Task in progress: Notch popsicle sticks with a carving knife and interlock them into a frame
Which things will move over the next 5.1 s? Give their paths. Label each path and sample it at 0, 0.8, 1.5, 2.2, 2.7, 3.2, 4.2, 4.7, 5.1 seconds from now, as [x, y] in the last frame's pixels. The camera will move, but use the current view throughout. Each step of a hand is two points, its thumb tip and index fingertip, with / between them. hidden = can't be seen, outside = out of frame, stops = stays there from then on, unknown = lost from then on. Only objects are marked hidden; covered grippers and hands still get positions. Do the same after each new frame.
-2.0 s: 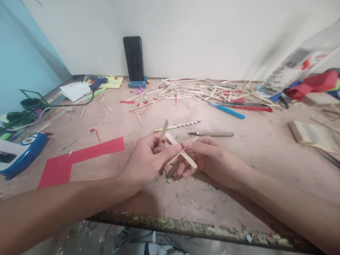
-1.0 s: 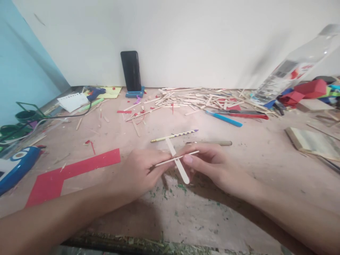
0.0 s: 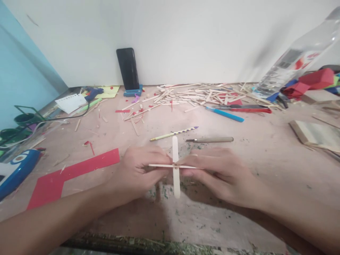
notched wooden popsicle stick: [176, 167] [178, 172] [179, 181] [180, 171] [175, 175] [178, 173] [177, 163] [178, 157] [180, 153]
notched wooden popsicle stick: [173, 166] [177, 169] [171, 184] [175, 169] [169, 174] [171, 171] [182, 161] [188, 158] [188, 157]
popsicle stick with T-shaped notch: hidden [181, 166] [189, 182] [185, 166] [186, 170] [182, 161] [188, 156] [178, 154] [178, 152]
left hand: [203, 167]/[210, 175] [203, 173]/[214, 176] [208, 186]/[218, 185] [203, 175]/[220, 171] [207, 163]/[201, 173] [208, 164]/[207, 168] [202, 162]/[212, 158] [200, 158]/[205, 155] [202, 148]/[193, 157]
right hand: [212, 173]/[209, 177] [212, 173]/[210, 174] [220, 184]/[213, 183] [218, 171]/[212, 175] [211, 178]/[207, 184] [212, 174]/[211, 181] [213, 164]/[209, 145] [214, 161]/[201, 145] [217, 159]/[204, 141]

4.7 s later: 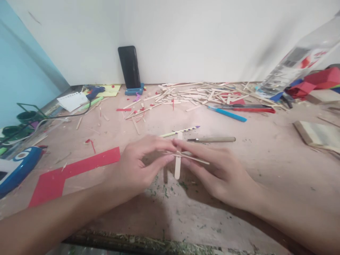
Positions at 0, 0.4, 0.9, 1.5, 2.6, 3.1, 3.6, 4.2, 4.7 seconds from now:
notched wooden popsicle stick: [178, 156] [181, 152] [179, 149] [176, 146] [173, 147] [174, 153] [183, 166] [165, 160] [166, 155]
notched wooden popsicle stick: [189, 157] [189, 156] [187, 154] [181, 152] [169, 149] [173, 154] [181, 160] [208, 133] [195, 139]
popsicle stick with T-shaped notch: [179, 153] [179, 151] [172, 150] [171, 148] [173, 151] [179, 141] [180, 143] stops
left hand: [201, 157]/[206, 155] [203, 148]/[193, 156] [212, 161]/[211, 165] [210, 157]/[207, 163] [201, 153]/[201, 163] [205, 159]/[202, 170] [207, 168]/[207, 175] [199, 150]/[196, 162] [201, 148]/[201, 156]
right hand: [215, 161]/[202, 145] [218, 158]/[205, 141] [216, 158]/[203, 143] [217, 159]/[208, 161] [215, 159]/[220, 173] [222, 146]/[223, 155] [204, 180]/[202, 153] [229, 133]/[235, 135] [226, 142]/[215, 136]

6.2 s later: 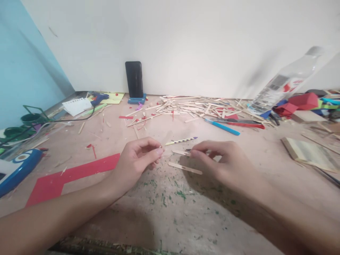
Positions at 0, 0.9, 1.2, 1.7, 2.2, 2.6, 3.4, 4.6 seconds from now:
notched wooden popsicle stick: hidden [172, 154] [175, 163] [175, 169] [174, 171] [174, 170] hidden [175, 167]
notched wooden popsicle stick: [185, 168] [188, 144] [184, 153] [179, 161] [176, 165] [174, 165] [173, 170] [172, 165]
left hand: [195, 151]/[192, 156] [203, 165]/[201, 170] [206, 172]/[207, 177] [206, 174]/[210, 174] [205, 174]/[210, 177] [207, 182]/[208, 166] [205, 172]/[205, 173] [203, 166]/[206, 169]
right hand: [222, 152]/[220, 160] [225, 152]/[224, 158] [220, 158]/[220, 159] [217, 164]/[213, 166] [214, 169]/[211, 171] [210, 168]/[209, 174] [208, 172]/[211, 180] [211, 165]/[207, 168]

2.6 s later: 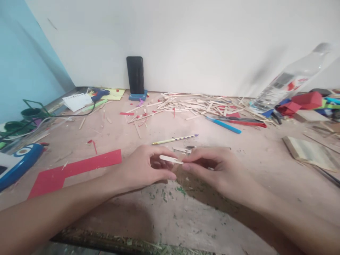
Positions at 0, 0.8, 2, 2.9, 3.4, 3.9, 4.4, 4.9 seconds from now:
notched wooden popsicle stick: [175, 166] hidden [176, 163] [168, 152] [170, 161] [171, 166] [171, 167] [170, 164]
notched wooden popsicle stick: [175, 161] [174, 166] [173, 161] [174, 154] [176, 163] [179, 169] [180, 171] [181, 190]
popsicle stick with T-shaped notch: [183, 150] [183, 150] [183, 150] [185, 150] [188, 146] [179, 158] [178, 159] [178, 177]
left hand: [207, 178]/[209, 163] [206, 168]/[206, 169] [204, 163]/[206, 166] [196, 151]/[191, 164] [200, 159]/[193, 172] [201, 163]/[196, 174] [203, 165]/[195, 175] [206, 178]/[192, 188]
right hand: [211, 164]/[209, 170] [208, 169]/[212, 177] [212, 162]/[207, 164] [225, 153]/[221, 155] [225, 151]/[227, 155] [219, 156]/[221, 162] [219, 157]/[221, 163] [218, 172]/[221, 178]

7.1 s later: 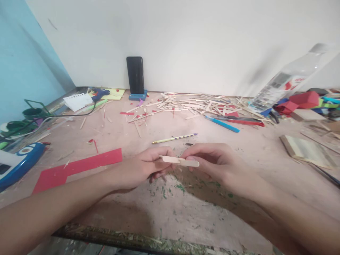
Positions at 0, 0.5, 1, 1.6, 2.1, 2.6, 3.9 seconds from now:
notched wooden popsicle stick: [173, 157] [174, 157] [177, 152] [181, 150] [166, 145] [176, 154] [175, 171]
notched wooden popsicle stick: [169, 159] [174, 157] [173, 154] [169, 153] [167, 146] [172, 150] [170, 161]
popsicle stick with T-shaped notch: [181, 161] [199, 140] [190, 141] [197, 146] [197, 143] [196, 144] [179, 154]
left hand: [205, 162]/[199, 171] [204, 160]/[201, 169] [205, 158]/[201, 167] [205, 156]/[203, 164] [197, 145]/[194, 145] [199, 150]/[203, 149] [208, 164]/[209, 168]
right hand: [213, 159]/[211, 166] [230, 145]/[230, 147] [222, 153]/[226, 144] [218, 159]/[218, 152] [215, 150]/[214, 152] [213, 152]/[212, 156] [220, 153]/[209, 155]

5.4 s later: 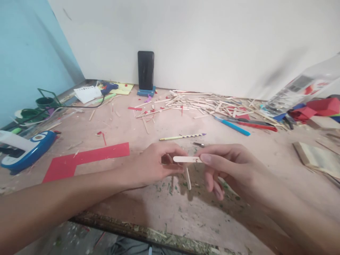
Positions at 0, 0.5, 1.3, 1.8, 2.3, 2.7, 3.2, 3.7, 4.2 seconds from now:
notched wooden popsicle stick: [188, 174] [185, 173] [184, 170] [181, 155] [180, 157] [178, 155] [180, 152] [180, 147] [179, 147]
notched wooden popsicle stick: hidden hidden hidden [181, 148] [181, 148] [182, 148] [182, 147] [184, 140] [180, 146]
popsicle stick with T-shaped notch: [190, 159] [186, 159] [187, 158] [193, 143] [193, 152] [192, 150] [196, 142] [195, 132] [207, 145]
left hand: [218, 171]/[219, 165] [216, 169]/[217, 160] [214, 169]/[218, 162] [212, 160]/[211, 160] [208, 160]/[213, 163] [207, 161]/[215, 161] [208, 162]/[212, 164] [209, 151]/[212, 147] [206, 149]/[206, 149]
right hand: [227, 157]/[219, 164] [226, 160]/[216, 164] [226, 161]/[218, 168] [233, 152]/[227, 160] [234, 160]/[230, 165] [232, 162]/[228, 166] [233, 157]/[231, 163] [231, 148]/[220, 149] [236, 151]/[233, 151]

